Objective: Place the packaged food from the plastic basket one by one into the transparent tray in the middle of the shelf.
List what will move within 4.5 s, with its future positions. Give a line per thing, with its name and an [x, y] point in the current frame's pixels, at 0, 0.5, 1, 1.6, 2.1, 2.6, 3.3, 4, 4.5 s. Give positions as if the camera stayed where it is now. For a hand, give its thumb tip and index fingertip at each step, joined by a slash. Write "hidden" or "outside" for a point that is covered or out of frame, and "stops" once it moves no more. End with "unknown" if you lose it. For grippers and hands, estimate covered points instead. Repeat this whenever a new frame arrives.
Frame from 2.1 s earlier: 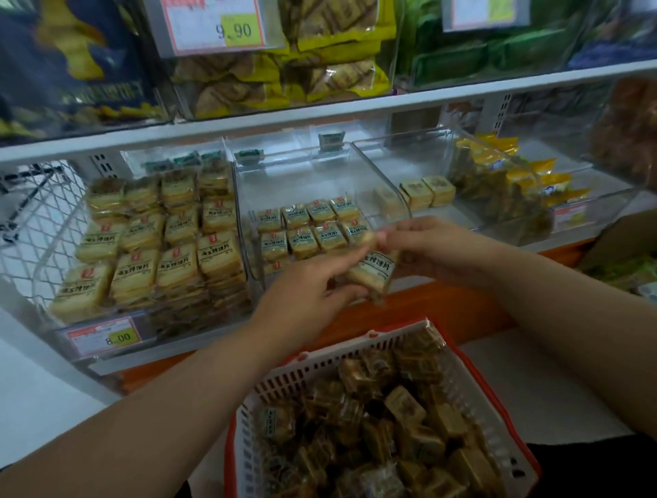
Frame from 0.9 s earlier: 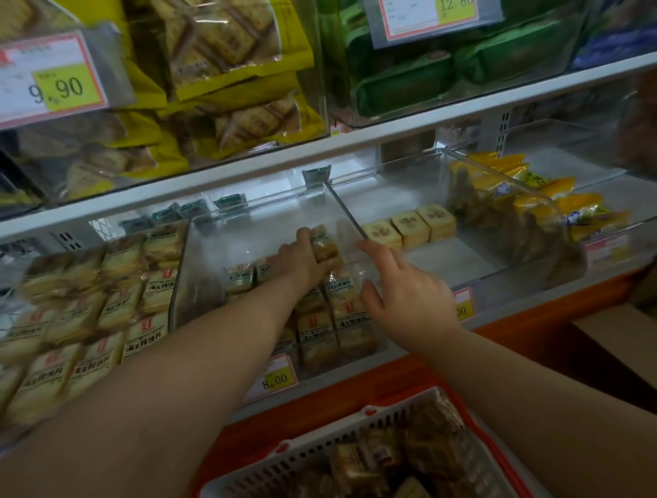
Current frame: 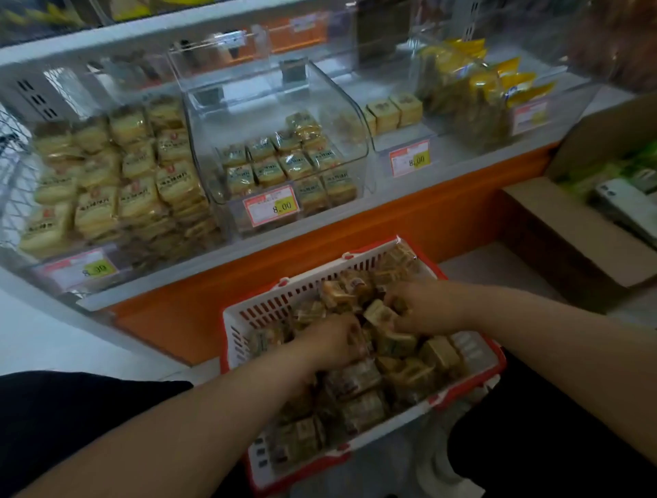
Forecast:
wrapped cracker pack with green label: hidden [359, 376] [356, 328] [314, 246] [294, 184] [273, 132] [283, 131] stops
left hand: [369, 344]/[370, 327] [358, 394]/[342, 361] [341, 310]/[346, 303] [302, 258]/[297, 215] [306, 210]/[288, 148] [282, 141]/[262, 114] [280, 141]/[281, 119] [296, 157]/[287, 118] [339, 313]/[346, 296]
right hand: [382, 320]/[377, 301] [379, 325]/[375, 308] [344, 261]/[350, 287] [327, 257]/[318, 257] [315, 166]/[320, 164] [342, 129]/[347, 96] [338, 135]/[349, 94] [346, 145]/[357, 110] [369, 333]/[367, 316]

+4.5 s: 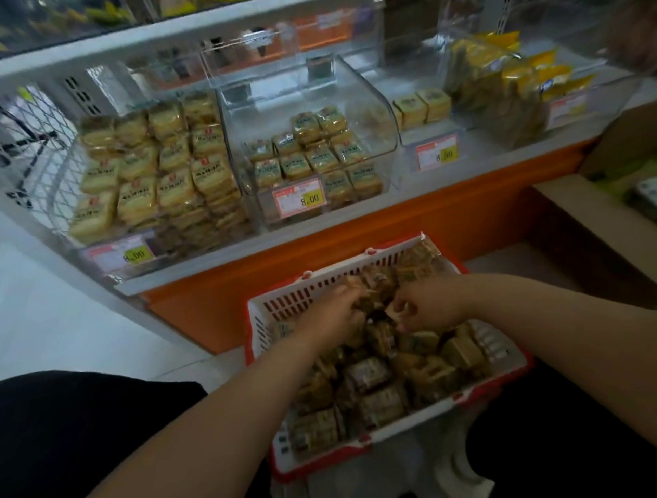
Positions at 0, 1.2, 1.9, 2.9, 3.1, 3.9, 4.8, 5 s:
wrapped cracker pack with green label: hidden [376, 306] [345, 242] [282, 116] [268, 115] [291, 129] [280, 133] [280, 133]
left hand: [362, 307]/[368, 291] [369, 315]/[368, 280] [336, 275]/[338, 209] [292, 136]/[271, 97] [273, 136]/[265, 106] [311, 139]/[301, 130] [341, 208]/[342, 178] [369, 293]/[372, 268]
right hand: [394, 326]/[391, 310] [387, 303]/[385, 280] [354, 240]/[343, 244] [357, 106]/[351, 101] [357, 118]/[355, 116] [357, 117]/[353, 116] [369, 213]/[367, 209] [391, 285]/[388, 280]

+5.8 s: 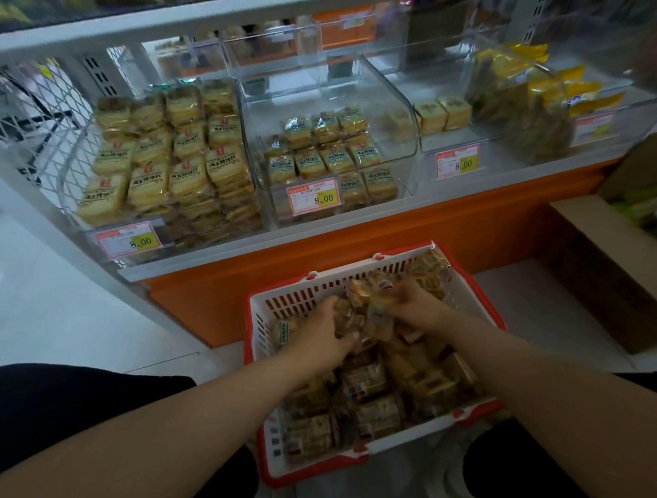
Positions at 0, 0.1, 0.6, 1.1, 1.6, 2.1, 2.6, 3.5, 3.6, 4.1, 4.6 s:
wrapped cracker pack with green label: [380, 315] [360, 295] [339, 254] [311, 143] [294, 106] [284, 109] [269, 118] [271, 128] stops
left hand: [362, 328]/[349, 295] [362, 314]/[351, 291] [331, 246]/[315, 211] [330, 168]/[299, 91] [301, 129]/[295, 82] [284, 128]/[259, 70] [261, 121]/[247, 100] stops
right hand: [378, 308]/[386, 291] [364, 292]/[368, 275] [355, 254]/[356, 253] [322, 150]/[328, 165] [349, 96]/[350, 91] [295, 105]/[301, 108] [276, 112]/[286, 114] [268, 140]/[265, 116] [267, 139]/[265, 116] [283, 141]/[276, 114] [287, 139]/[281, 119]

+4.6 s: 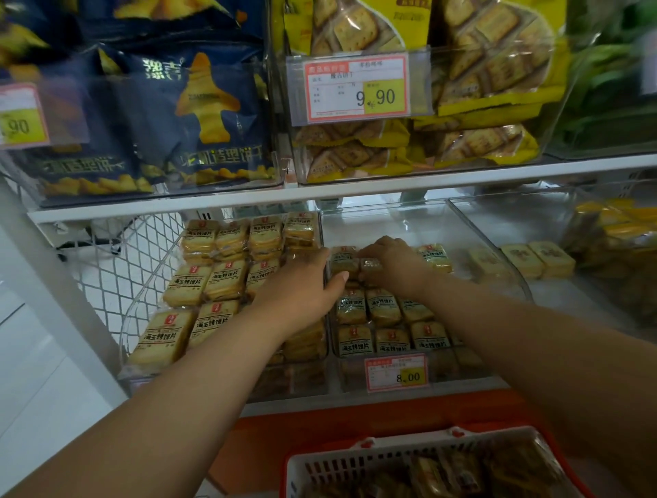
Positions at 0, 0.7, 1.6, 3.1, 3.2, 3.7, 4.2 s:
wrapped cracker pack with green label: hidden outside outside [454, 288] [460, 296] [453, 291] [463, 301]
left hand: [346, 270]/[330, 243] outside outside [466, 303]/[457, 274] [470, 308]/[459, 282] [460, 302]/[446, 285] [476, 311]/[467, 275]
right hand: [361, 275]/[357, 252] outside outside [533, 278]/[531, 283] [524, 280]/[523, 288] [515, 290]/[516, 294] [544, 322]/[554, 306]

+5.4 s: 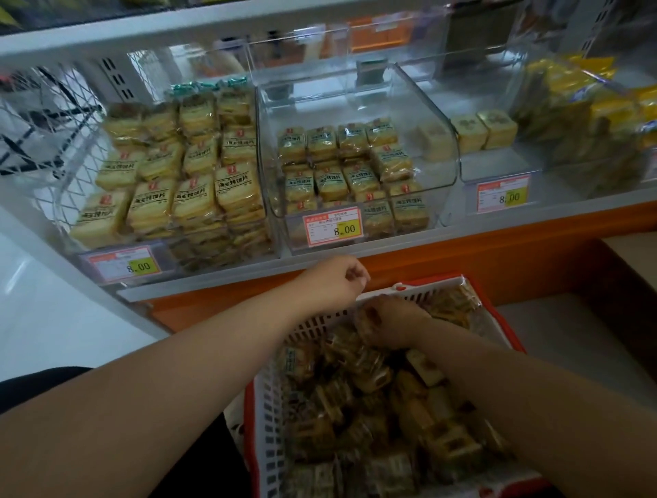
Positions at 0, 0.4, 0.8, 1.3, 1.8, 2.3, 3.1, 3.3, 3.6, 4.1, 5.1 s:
wrapped cracker pack with black lettering: [365, 320] [355, 275] [280, 219] [213, 119] [231, 126] stops
wrapped cracker pack with green label: hidden hidden hidden hidden hidden hidden hidden hidden [345, 345] [342, 339] [352, 149]
left hand: [364, 274]/[372, 276] [374, 312]/[360, 253] [276, 236]/[269, 191] [234, 155]/[200, 91] [229, 133]/[217, 113] [221, 148]/[232, 117] [299, 259]/[296, 242] [337, 367]/[334, 322] [333, 364]/[331, 358] [312, 327]/[322, 332] [368, 171]/[353, 112]
right hand: [358, 329]/[362, 315] [330, 280]/[355, 279] [287, 259]/[296, 199] [229, 146]/[234, 112] [282, 188]/[278, 158] [327, 239]/[321, 207] [340, 302]/[336, 295] [363, 338]/[360, 333] [341, 359]/[347, 328] [352, 318]/[342, 327] [398, 143]/[405, 141]

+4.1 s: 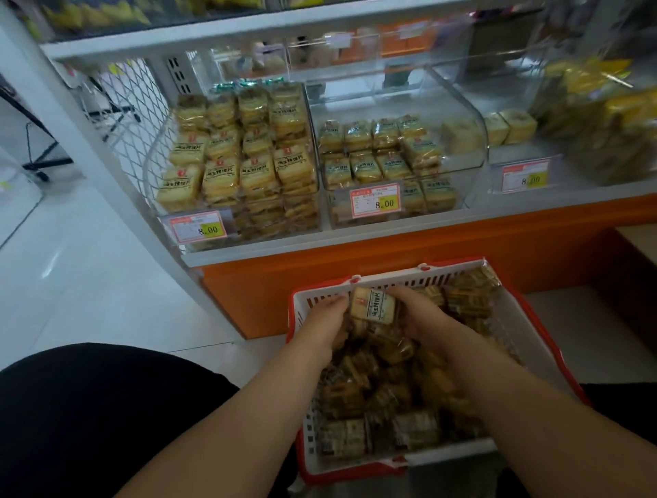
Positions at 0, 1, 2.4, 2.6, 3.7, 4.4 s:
wrapped cracker pack with green label: [374, 307] [391, 136] [392, 154] stops
wrapped cracker pack with green label: hidden hidden hidden hidden [414, 304] [406, 168]
left hand: [349, 294]/[356, 301] [406, 154]/[393, 104] [408, 160]/[409, 147] [422, 237]/[429, 230] [401, 284]/[409, 290] [412, 154]/[405, 132]
right hand: [383, 288]/[374, 297] [434, 129]/[440, 127] [457, 180]/[464, 163] [447, 260]/[449, 250] [421, 301]/[423, 292] [415, 137]/[422, 124]

